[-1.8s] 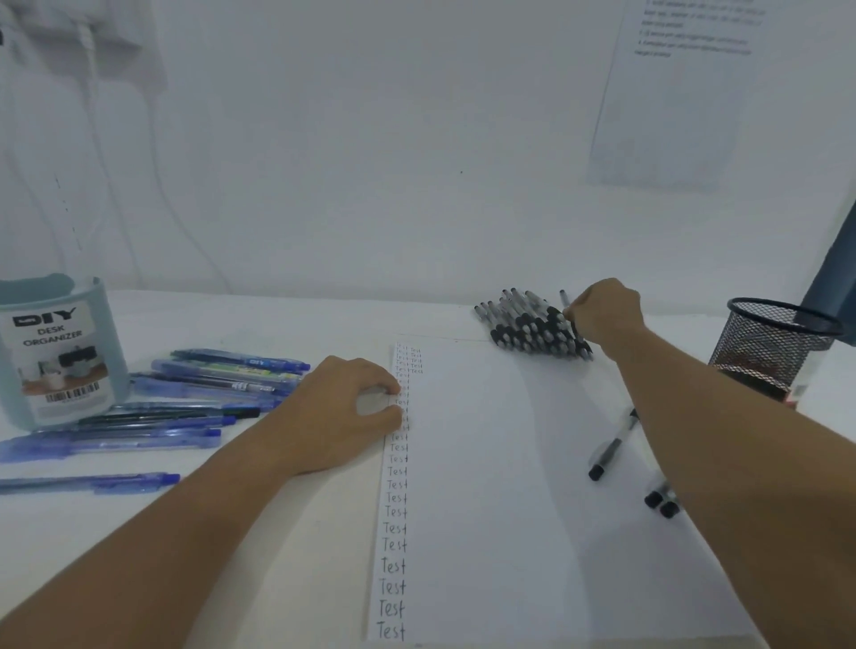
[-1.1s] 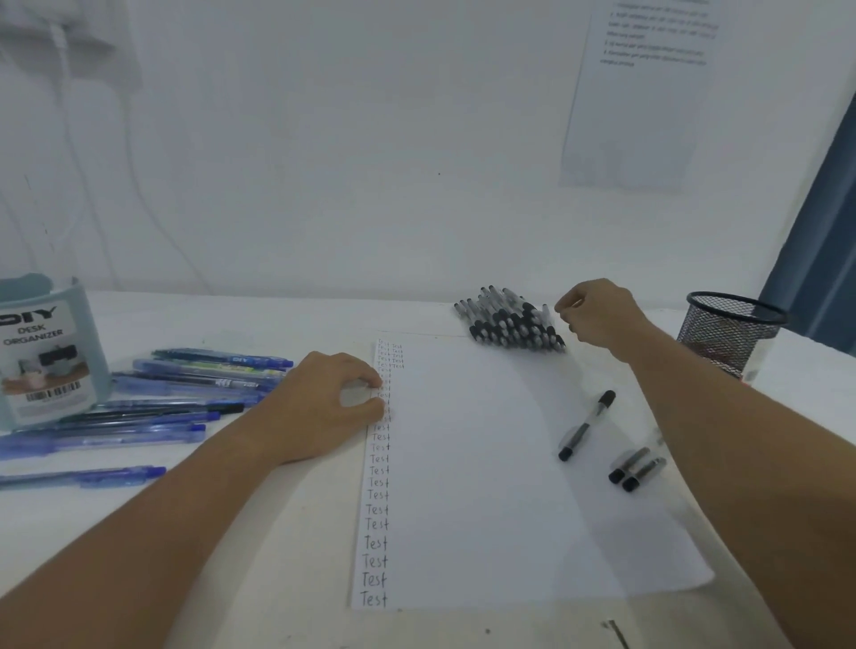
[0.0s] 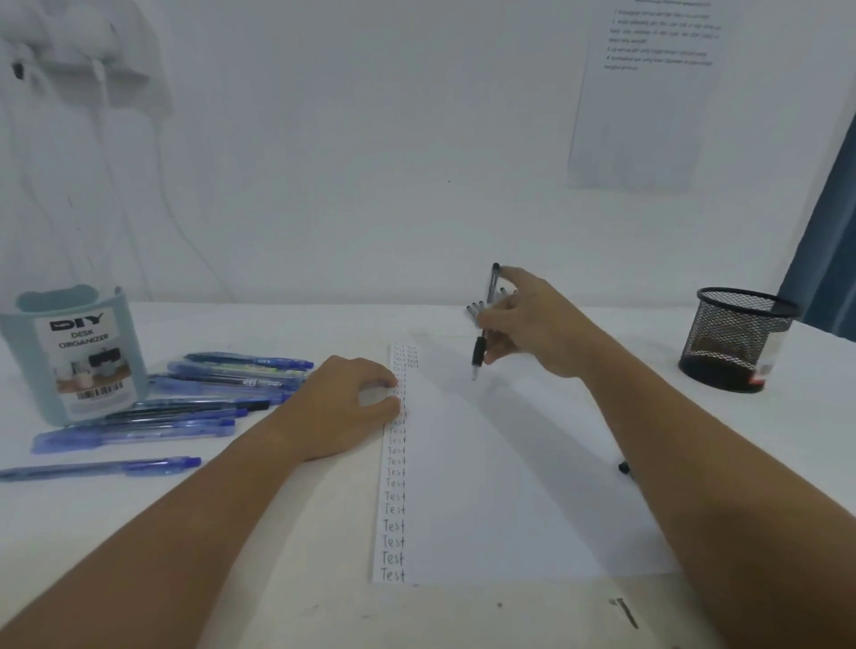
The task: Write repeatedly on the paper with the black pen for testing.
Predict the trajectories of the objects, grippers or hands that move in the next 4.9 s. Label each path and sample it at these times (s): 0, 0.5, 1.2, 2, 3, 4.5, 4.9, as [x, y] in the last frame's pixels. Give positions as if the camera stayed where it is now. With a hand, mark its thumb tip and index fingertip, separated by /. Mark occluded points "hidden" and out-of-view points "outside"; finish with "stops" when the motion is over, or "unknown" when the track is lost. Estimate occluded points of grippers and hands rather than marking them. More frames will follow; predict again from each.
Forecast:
black pen: [487, 318] [478, 305] [457, 314] [453, 316] [457, 315] [497, 312] [540, 255]
right hand: [478, 324]/[483, 278] [466, 305]/[486, 272] [424, 348]/[436, 332] [421, 350]/[432, 337] [427, 349]/[435, 336] [485, 293]/[476, 298] [528, 282]/[520, 277]

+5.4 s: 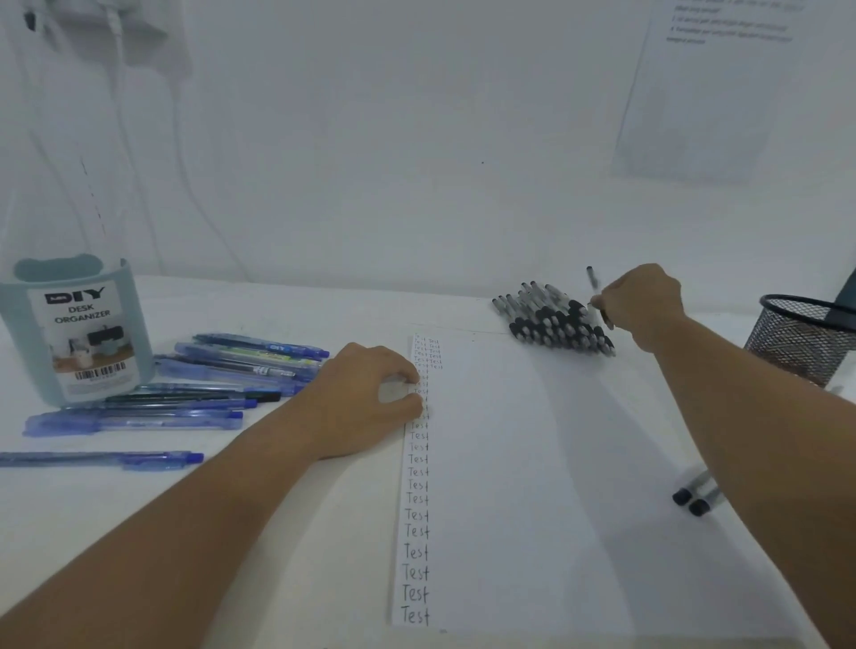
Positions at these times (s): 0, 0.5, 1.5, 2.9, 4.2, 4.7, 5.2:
black pen: [599, 297] [596, 317] hidden hidden hidden hidden hidden
black pen: [710, 500] [710, 500] [729, 478] [600, 304] [511, 294] [476, 313] [475, 316]
black pen: [697, 487] [697, 487] [792, 535] [608, 412] stops
right hand: [595, 299]/[613, 303] [589, 305]/[605, 316] [703, 481]/[656, 456] [580, 289]/[566, 279] [467, 327]/[481, 308] [444, 354]/[463, 328] [441, 354]/[459, 333]

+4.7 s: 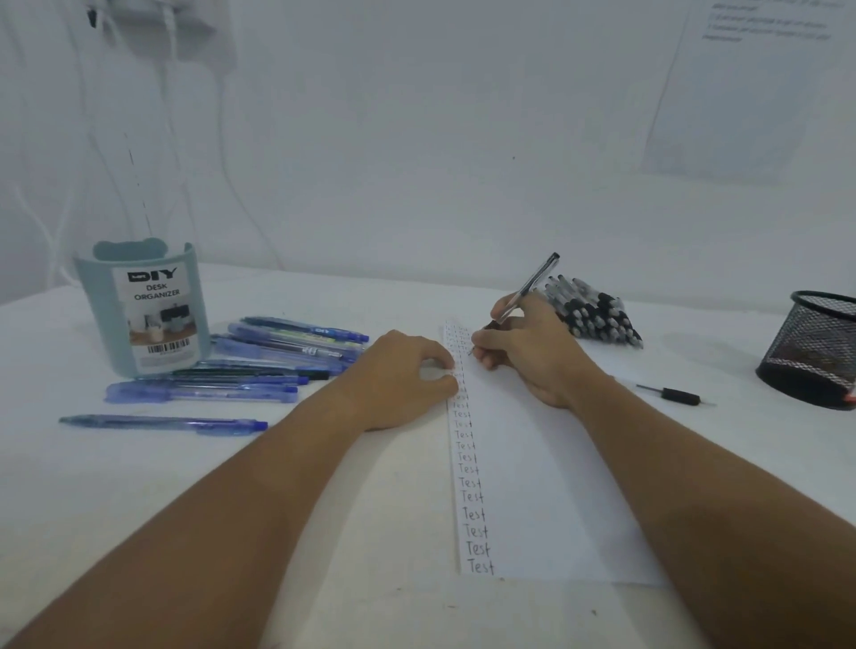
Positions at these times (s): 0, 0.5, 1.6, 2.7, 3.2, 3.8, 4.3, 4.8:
black pen: [515, 301] [513, 304] [517, 301] [529, 299] [574, 300] [596, 263] [628, 283] [620, 308]
left hand: [455, 375]/[457, 359] [455, 378]/[458, 361] [454, 378]/[458, 363] [455, 377]/[460, 362] [456, 376]/[461, 360] [462, 375]/[467, 361] [478, 380]/[473, 366] [479, 384]/[473, 365]
right hand: [479, 341]/[498, 316] [475, 341]/[494, 321] [482, 341]/[498, 320] [491, 330]/[509, 313] [573, 268]/[554, 278] [579, 273]/[572, 273] [634, 284]/[651, 294] [615, 297]/[624, 305]

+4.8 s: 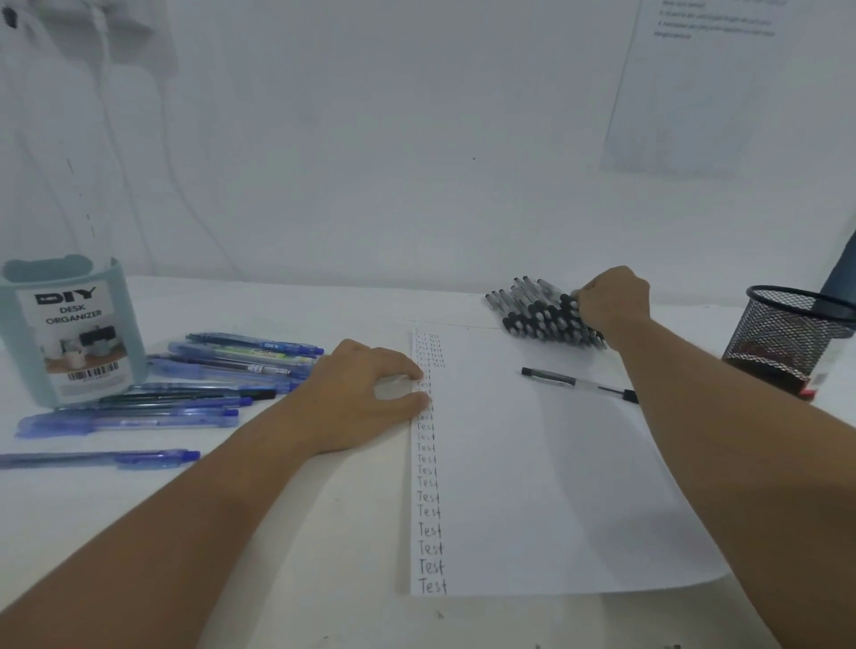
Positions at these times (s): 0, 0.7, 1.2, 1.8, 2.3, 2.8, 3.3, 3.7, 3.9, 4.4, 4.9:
black pen: [583, 384] [595, 391] [526, 332] [516, 327] [489, 312] [481, 315] [482, 317] [486, 317] stops
right hand: [579, 296]/[588, 305] [559, 398]/[551, 380] [512, 296]/[503, 296] [505, 304]/[512, 291] [452, 341]/[471, 320] [446, 352]/[464, 325] [447, 352]/[466, 328] [453, 351]/[470, 328] [449, 352]/[465, 329] [452, 356]/[467, 329] [456, 355]/[474, 328]

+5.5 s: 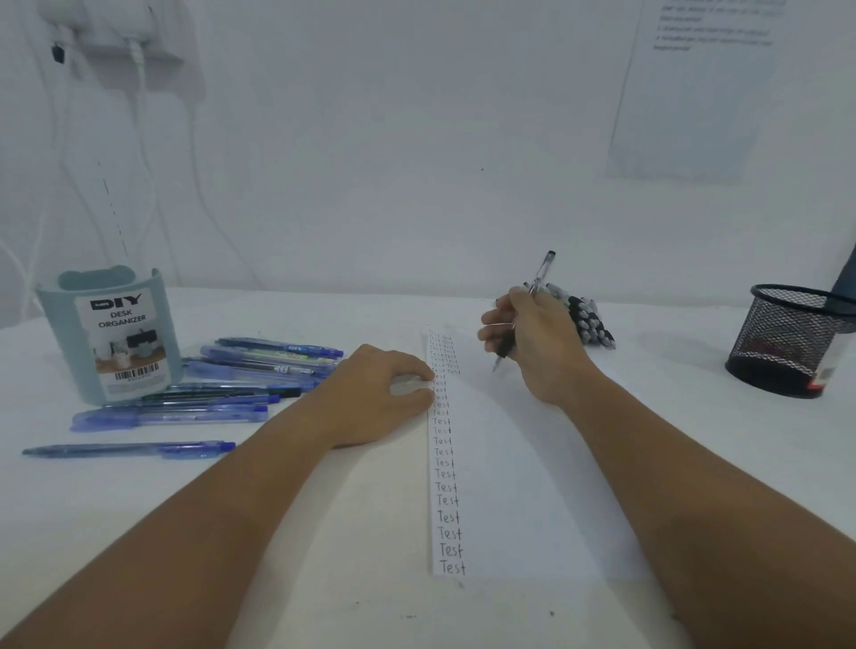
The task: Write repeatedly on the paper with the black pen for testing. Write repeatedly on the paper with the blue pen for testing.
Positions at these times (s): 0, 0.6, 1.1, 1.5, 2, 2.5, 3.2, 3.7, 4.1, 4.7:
black pen: [524, 309] [547, 284] [593, 284] [582, 301] [591, 309] [596, 310] hidden hidden hidden hidden
blue pen: [280, 347] [280, 347] [280, 347] [280, 347] [280, 347] [280, 347] [280, 347] [280, 347] [332, 344] [369, 340]
left hand: [433, 386]/[438, 374] [432, 387]/[439, 373] [439, 384]/[442, 373] [442, 384]/[443, 375] [444, 385]/[443, 378] [442, 385]/[441, 378] [431, 417]/[435, 389] [371, 431]/[393, 415] [371, 428]/[392, 411] [376, 426]/[393, 407]
right hand: [515, 293]/[500, 307] [531, 278]/[527, 283] [595, 276]/[605, 283] [599, 299]/[597, 292] [598, 302]/[594, 296] [607, 303]/[601, 302] [378, 320]/[374, 318] [303, 332]/[295, 329] [346, 348]/[336, 341] [396, 352]/[376, 334]

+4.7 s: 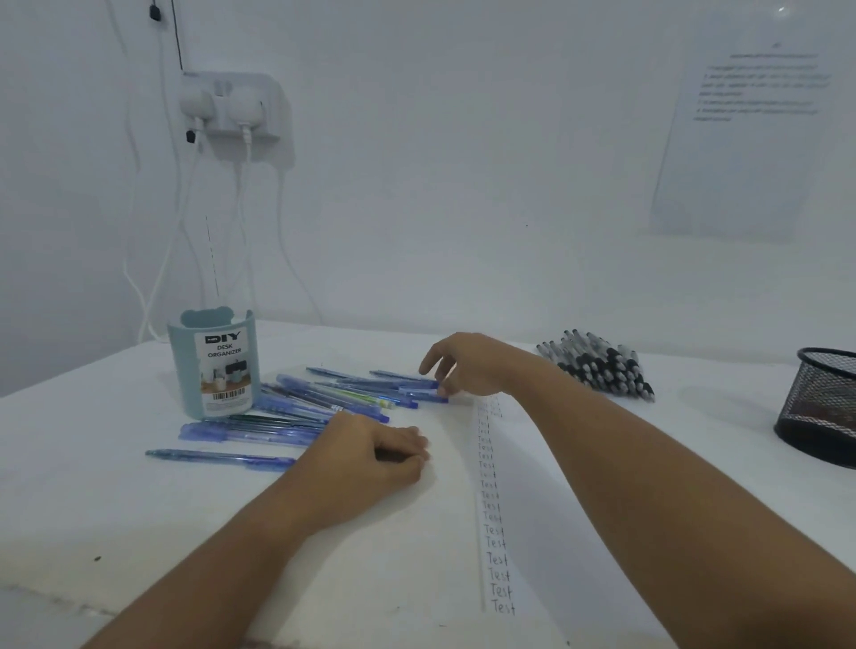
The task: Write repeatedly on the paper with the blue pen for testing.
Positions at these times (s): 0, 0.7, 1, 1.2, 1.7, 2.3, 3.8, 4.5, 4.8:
blue pen: [416, 379] [560, 364] [581, 366] [582, 351] [570, 361] [539, 366] stops
left hand: [420, 457]/[436, 441] [486, 452]/[485, 448] [484, 448]/[488, 442] [483, 450]/[488, 443] [478, 447]/[486, 440] [479, 450]/[486, 440] stops
right hand: [440, 391]/[423, 373] [590, 320]/[579, 328] [587, 316]/[579, 310] [584, 325]/[586, 300] [559, 337]/[559, 346] [505, 391]/[522, 377] [509, 403]/[520, 384] stops

